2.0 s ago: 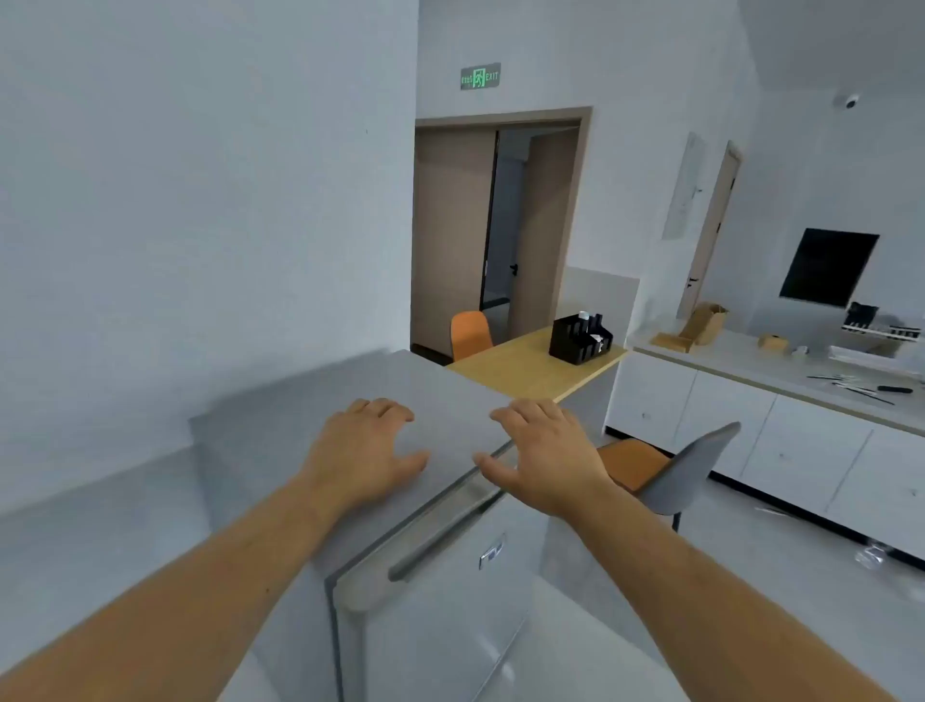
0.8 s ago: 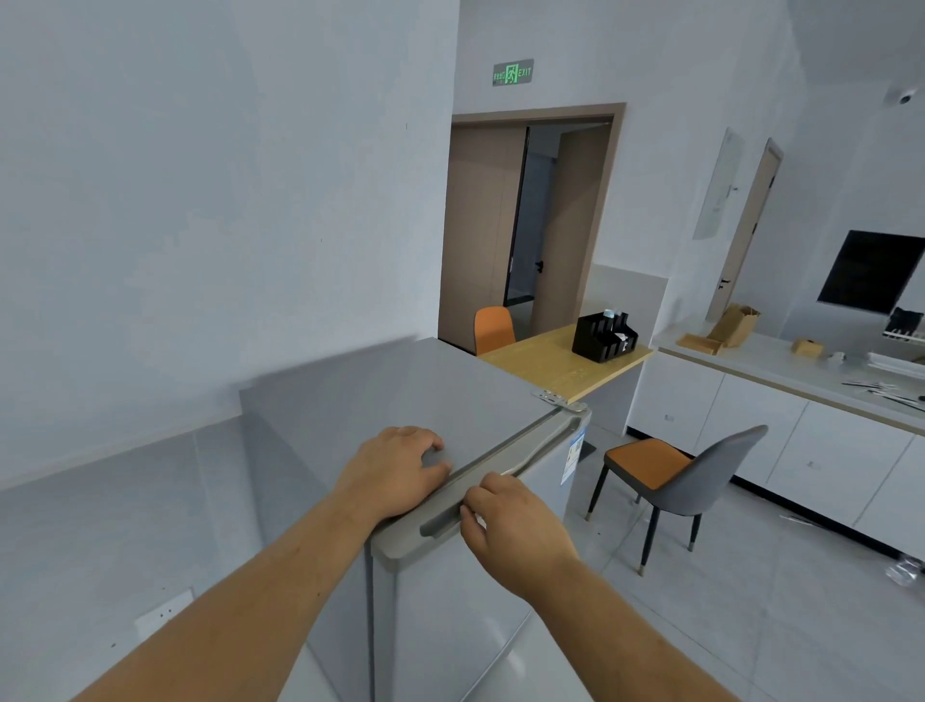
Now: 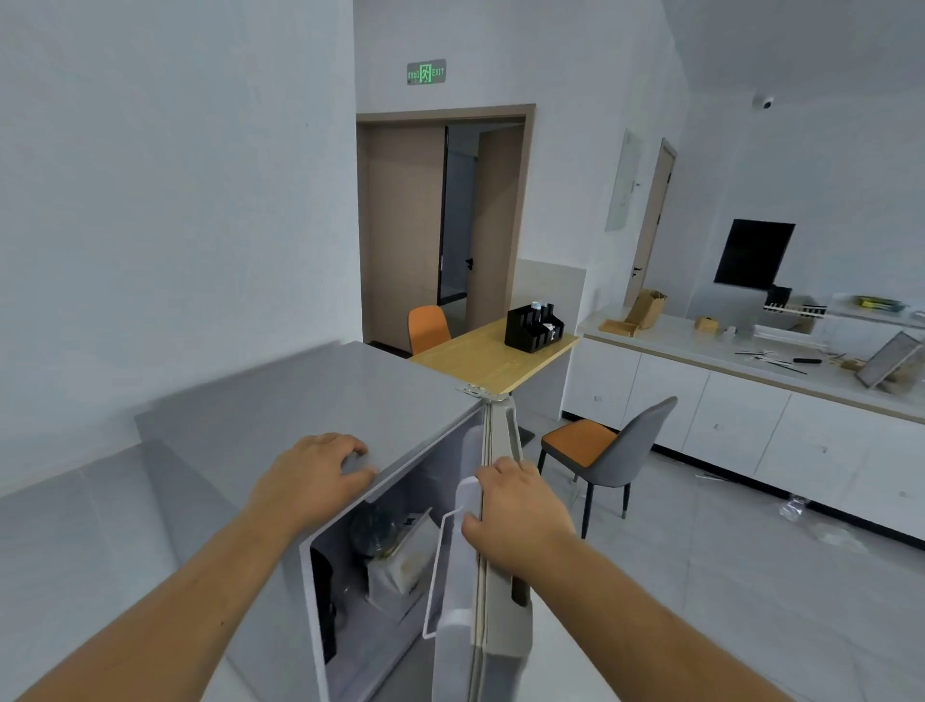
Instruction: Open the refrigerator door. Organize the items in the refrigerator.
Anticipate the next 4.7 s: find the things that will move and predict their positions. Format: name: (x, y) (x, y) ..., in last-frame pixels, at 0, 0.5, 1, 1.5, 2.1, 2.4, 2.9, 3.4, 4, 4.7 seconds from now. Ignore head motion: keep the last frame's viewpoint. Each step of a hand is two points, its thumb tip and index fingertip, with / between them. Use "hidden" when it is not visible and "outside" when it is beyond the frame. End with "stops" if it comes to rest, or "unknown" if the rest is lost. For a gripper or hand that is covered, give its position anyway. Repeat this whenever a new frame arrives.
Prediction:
gray mini refrigerator door: (488, 593) (530, 590) (565, 581) (591, 569) (608, 554) (602, 553) (592, 534) stops
left hand: (373, 464)/(364, 450) (376, 466)/(364, 450) (374, 466)/(363, 451) (374, 465)/(362, 449) (374, 467)/(363, 452) (376, 467)/(367, 457) (457, 573)/(443, 535) (446, 618)/(419, 582) (400, 590)/(372, 585) (400, 581)/(402, 581)
right hand: (464, 508)/(478, 478) (535, 516)/(539, 493) (597, 515)/(597, 484) (627, 501)/(624, 464) (679, 490)/(652, 443) (674, 497)/(656, 447) (635, 554)/(624, 509) (502, 590)/(501, 541) (421, 542)/(434, 548) (404, 536)/(401, 541)

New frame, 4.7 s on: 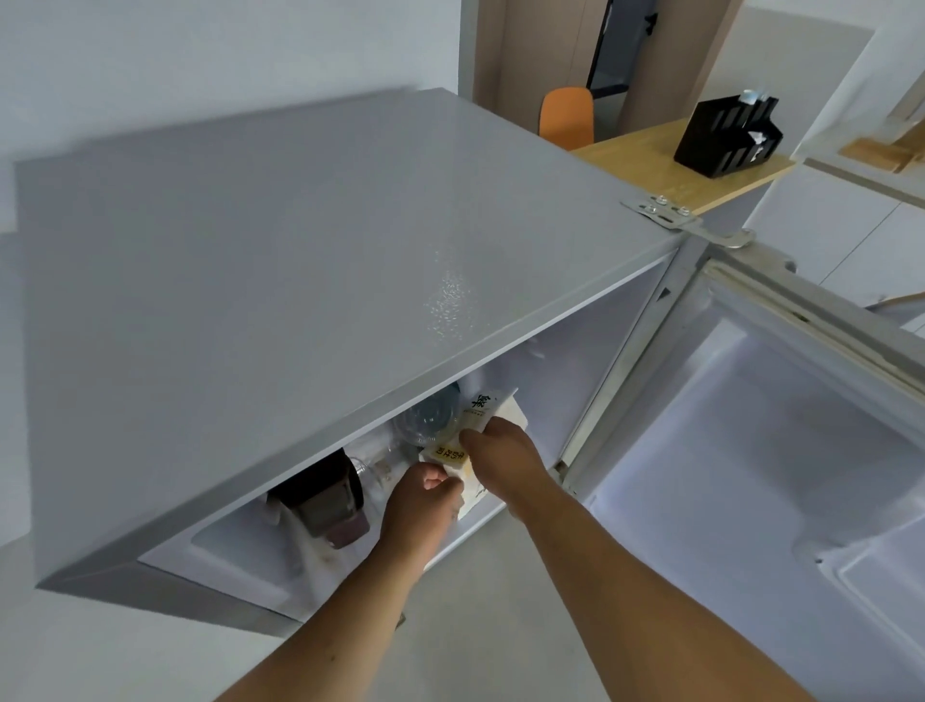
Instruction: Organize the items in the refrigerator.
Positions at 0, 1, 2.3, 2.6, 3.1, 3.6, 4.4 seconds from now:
white carton with yellow label: (477, 449) (498, 420) (494, 412) stops
clear plastic cup: hidden (421, 463) (425, 472) (445, 475) (457, 473) (443, 466) (448, 452)
clear plastic cup: (382, 475) (382, 475) (382, 475) (382, 475) (382, 475) (382, 475) (404, 486)
left hand: (454, 486)/(457, 488) (497, 467)/(500, 456) (423, 523)/(419, 518) (426, 511)/(421, 502) (446, 496)/(436, 480) (416, 494)/(382, 488) (406, 518)/(400, 480)
right hand: (469, 434)/(463, 436) (502, 394)/(504, 384) (418, 496)/(449, 450) (445, 488)/(463, 474) (466, 480)/(486, 473) (444, 489)/(439, 488) (443, 488)/(436, 478)

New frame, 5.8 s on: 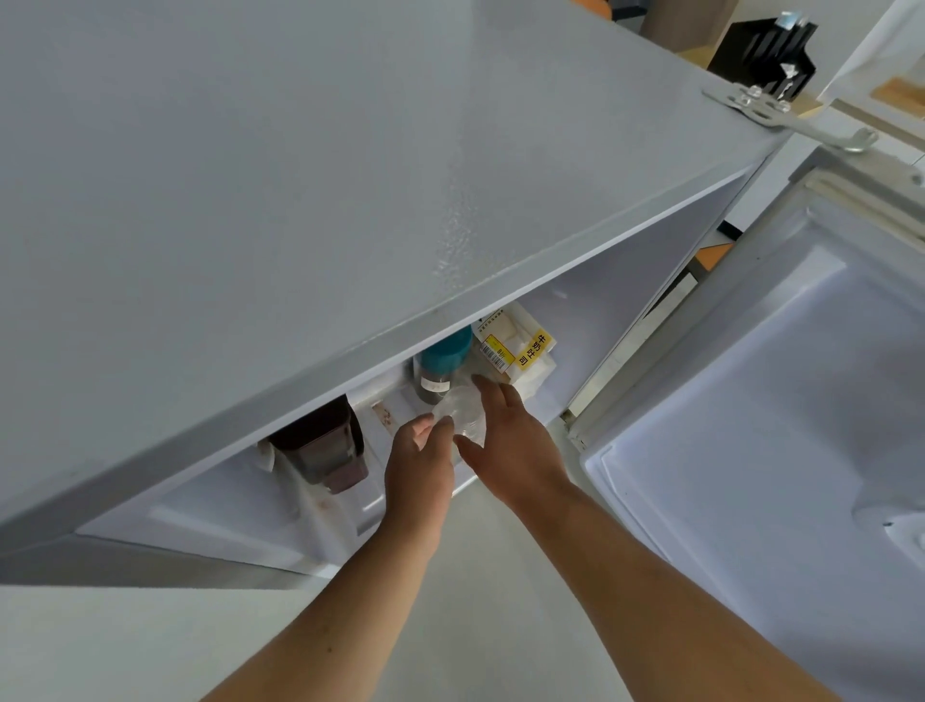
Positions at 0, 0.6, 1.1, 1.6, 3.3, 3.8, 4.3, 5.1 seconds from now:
dark brown lidded container: (324, 444) (312, 415) (340, 399) (392, 392) (400, 383) (403, 393) stops
dark brown lidded container: hidden hidden (311, 447) (311, 447) (311, 447) (324, 429) (347, 425) (353, 430)
clear plastic cup: (457, 412) hidden hidden hidden hidden (461, 431) (471, 432) (488, 434)
left hand: (450, 417)/(446, 415) (321, 424)/(374, 433) (357, 409)/(391, 417) (411, 406)/(434, 421) (408, 466)/(401, 448) unknown
right hand: (456, 433)/(477, 372) (346, 373)/(358, 393) (366, 369)/(379, 391) (418, 374)/(425, 395) (409, 458)/(385, 396) (325, 462)/(313, 423) (404, 428)/(394, 392) (503, 452)/(511, 397)

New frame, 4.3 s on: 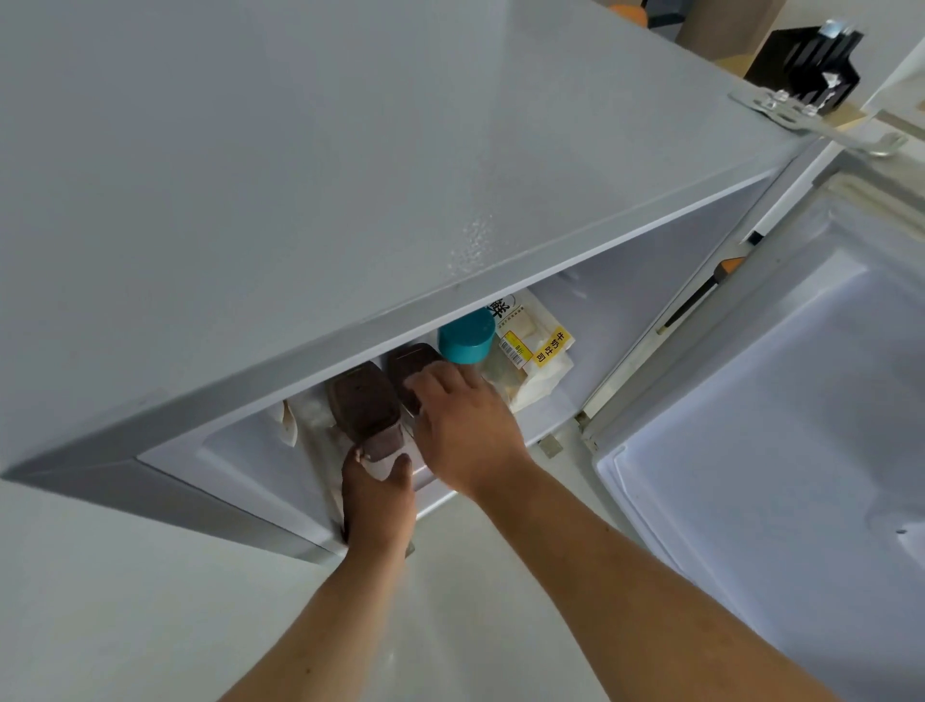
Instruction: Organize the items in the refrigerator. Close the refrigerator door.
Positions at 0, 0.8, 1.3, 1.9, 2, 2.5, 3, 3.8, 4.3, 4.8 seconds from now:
clear plastic cup: (490, 400) (490, 400) (497, 414) (495, 419) (498, 439) (557, 585) outside outside (139, 640) (156, 620)
clear plastic cup: (484, 424) (499, 426) (557, 475) (570, 498) (575, 503) (645, 608) outside (344, 646) (304, 608) (298, 602)
left hand: (404, 456)/(368, 449) (497, 474)/(478, 427) (505, 459)/(491, 388) (495, 459)/(493, 411) (500, 470)/(496, 419) (558, 617)/(554, 522) outside/(509, 700) outside/(221, 597) (181, 664)/(202, 566) (183, 650)/(209, 567)
right hand: (420, 415)/(412, 380) (515, 445)/(525, 392) (557, 492)/(575, 440) (573, 515)/(589, 464) (580, 521)/(595, 470) (657, 646)/(681, 572) outside outside/(310, 624) (251, 655)/(273, 577) (248, 643)/(265, 573)

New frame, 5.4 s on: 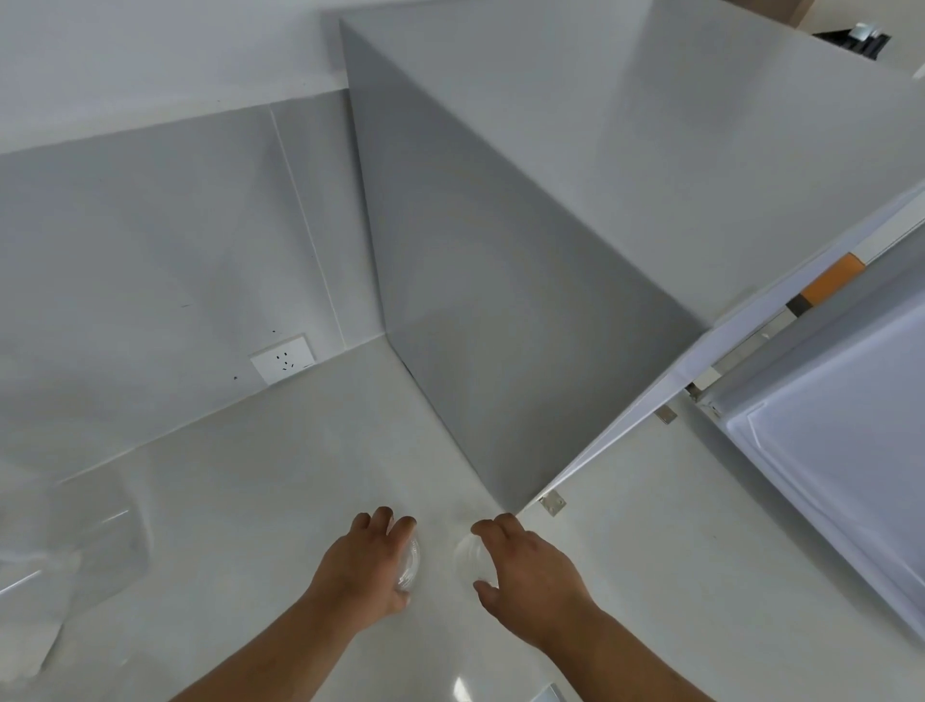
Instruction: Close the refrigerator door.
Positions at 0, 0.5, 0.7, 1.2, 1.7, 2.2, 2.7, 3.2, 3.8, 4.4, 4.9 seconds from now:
left hand: (408, 593)/(409, 523) (413, 600)/(412, 511) (440, 575)/(423, 515) (551, 581)/(525, 547) (740, 536)/(706, 487) outside outside unknown
right hand: (479, 579)/(475, 527) (487, 580)/(488, 523) (504, 577)/(513, 519) (620, 566)/(621, 510) (784, 554)/(770, 495) outside outside unknown

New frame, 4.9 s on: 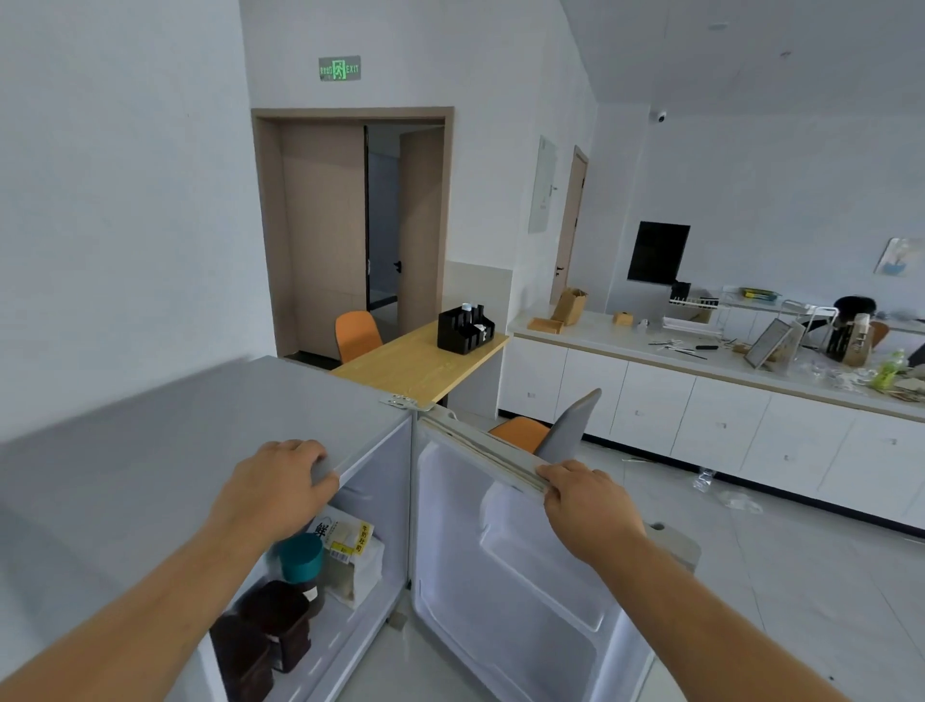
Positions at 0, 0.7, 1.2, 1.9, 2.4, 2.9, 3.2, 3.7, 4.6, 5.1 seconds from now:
gray mini refrigerator door: (528, 567) (498, 577) (469, 588) (431, 594) (375, 597) (349, 594) (339, 593) (321, 600) (303, 602) (308, 599)
left hand: (334, 467)/(322, 452) (334, 466)/(321, 453) (335, 468)/(321, 455) (334, 466)/(321, 458) (333, 467)/(318, 460) (333, 466)/(323, 458) (333, 465)/(324, 456) (333, 464)/(324, 454) (317, 463)/(326, 453) (347, 460)/(338, 426)
right hand: (554, 480)/(538, 465) (510, 500)/(498, 495) (475, 518)/(463, 514) (422, 521)/(416, 518) (376, 520)/(375, 524) (346, 515)/(352, 522) (337, 511)/(345, 518) (318, 503)/(324, 499) (307, 497)/(315, 492) (338, 473)/(362, 439)

